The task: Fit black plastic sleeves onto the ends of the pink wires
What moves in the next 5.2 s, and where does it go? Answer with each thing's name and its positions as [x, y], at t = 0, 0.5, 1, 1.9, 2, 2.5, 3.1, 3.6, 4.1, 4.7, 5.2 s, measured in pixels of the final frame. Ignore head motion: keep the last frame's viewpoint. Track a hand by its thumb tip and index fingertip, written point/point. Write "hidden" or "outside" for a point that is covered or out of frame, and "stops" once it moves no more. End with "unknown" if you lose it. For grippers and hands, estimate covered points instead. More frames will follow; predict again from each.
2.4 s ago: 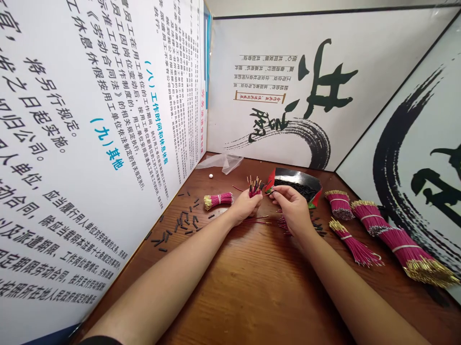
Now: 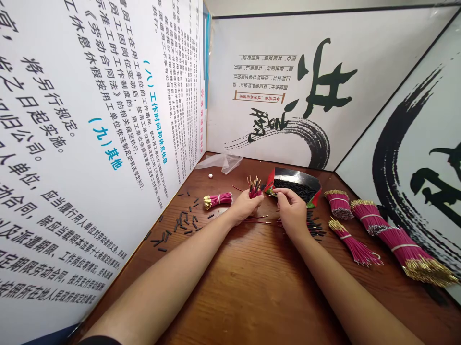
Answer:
left hand: [269, 195]/[260, 197] [268, 194]/[259, 196] [271, 195]/[261, 197] [271, 196]/[261, 199] [271, 195]/[261, 199] [270, 195]/[260, 199] [267, 195]/[259, 198] [256, 196]/[257, 201] [258, 200]/[258, 200] [254, 195]/[259, 197] [251, 193]/[263, 195]
right hand: [278, 192]/[272, 192] [269, 192]/[276, 191] [269, 193]/[275, 190] [267, 194]/[275, 192] [267, 194]/[274, 192] [266, 194]/[273, 190] [277, 189]/[280, 186] [286, 203]/[281, 203] [286, 203]/[282, 204] [286, 195]/[280, 193] [288, 196]/[280, 193]

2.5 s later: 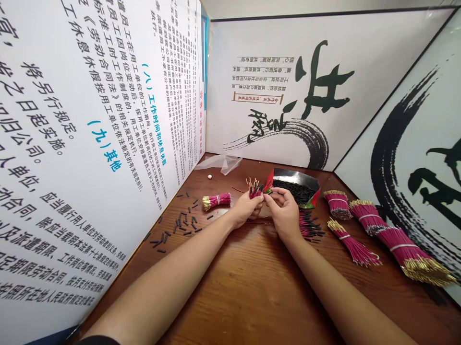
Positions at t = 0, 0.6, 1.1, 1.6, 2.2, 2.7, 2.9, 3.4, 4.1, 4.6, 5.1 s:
left hand: [269, 196]/[259, 199] [266, 196]/[258, 198] [255, 197]/[256, 201] [257, 200]/[256, 200] [253, 196]/[258, 198] [250, 194]/[261, 196] [251, 193]/[263, 197] [254, 195]/[259, 198] [261, 200]/[255, 201] stops
right hand: [264, 195]/[272, 191] [276, 190]/[278, 187] [284, 203]/[280, 203] [285, 203]/[281, 204] [285, 195]/[279, 193] [287, 196]/[279, 193] [288, 199]/[279, 194] [283, 202]/[280, 203] [283, 203]/[279, 204] [281, 202]/[276, 193] [281, 203]/[278, 203]

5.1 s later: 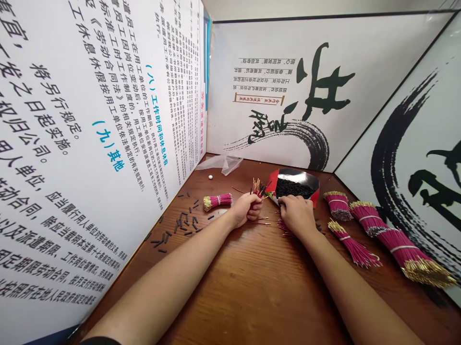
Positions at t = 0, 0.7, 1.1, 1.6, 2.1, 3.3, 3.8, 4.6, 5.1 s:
right hand: [282, 204]/[279, 204] [283, 204]/[280, 204] [282, 204]/[280, 205] [277, 191]/[277, 193] [271, 193]/[266, 193] [264, 197]/[269, 194] [286, 193]/[281, 191] [284, 200]/[281, 200] [267, 196]/[267, 200]

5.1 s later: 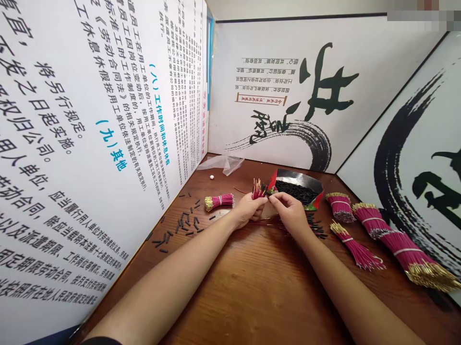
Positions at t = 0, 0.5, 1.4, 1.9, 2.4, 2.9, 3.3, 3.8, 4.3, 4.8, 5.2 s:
right hand: [270, 197]/[269, 201] [280, 192]/[277, 193] [274, 197]/[270, 196] [268, 196]/[272, 197] [282, 196]/[280, 193] [265, 199]/[264, 204] [270, 195]/[269, 198] [287, 200]/[282, 196] [283, 202]/[281, 200] [284, 195]/[280, 195] [278, 196]/[275, 197]

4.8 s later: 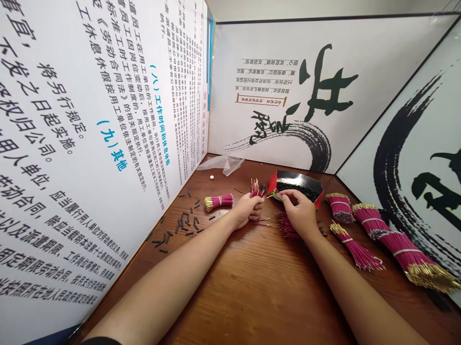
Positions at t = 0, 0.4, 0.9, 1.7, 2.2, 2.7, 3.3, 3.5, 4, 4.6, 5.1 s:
small black plastic sleeve: [277, 195] [272, 196] [270, 195] [267, 195] [266, 194] [267, 194] [267, 194] hidden hidden hidden hidden
left hand: [267, 201]/[259, 201] [267, 200]/[258, 200] [269, 201]/[259, 201] [270, 200]/[261, 202] [271, 201]/[262, 202] [270, 200]/[261, 201] [270, 201]/[262, 201] [265, 201]/[261, 200] [257, 198]/[258, 198] [261, 200]/[258, 198] [262, 200]/[257, 200]
right hand: [283, 195]/[279, 195] [277, 197]/[274, 197] [274, 195]/[271, 195] [268, 196]/[274, 194] [266, 197]/[272, 195] [266, 198]/[272, 194] [266, 198]/[271, 194] [277, 194]/[278, 190] [288, 205]/[281, 205] stops

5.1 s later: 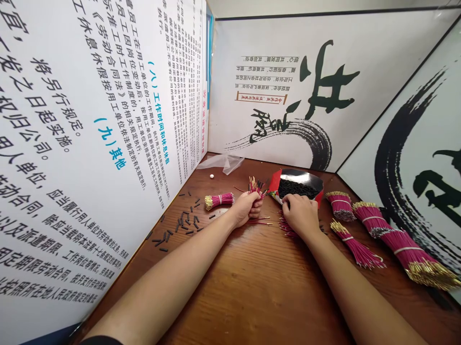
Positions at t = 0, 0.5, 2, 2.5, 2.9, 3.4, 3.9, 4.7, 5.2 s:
right hand: [286, 202]/[283, 203] [289, 197]/[285, 196] [273, 192]/[274, 190] [269, 193]/[273, 190] [264, 196]/[270, 192] [267, 196]/[269, 189] [288, 202]/[281, 201] stops

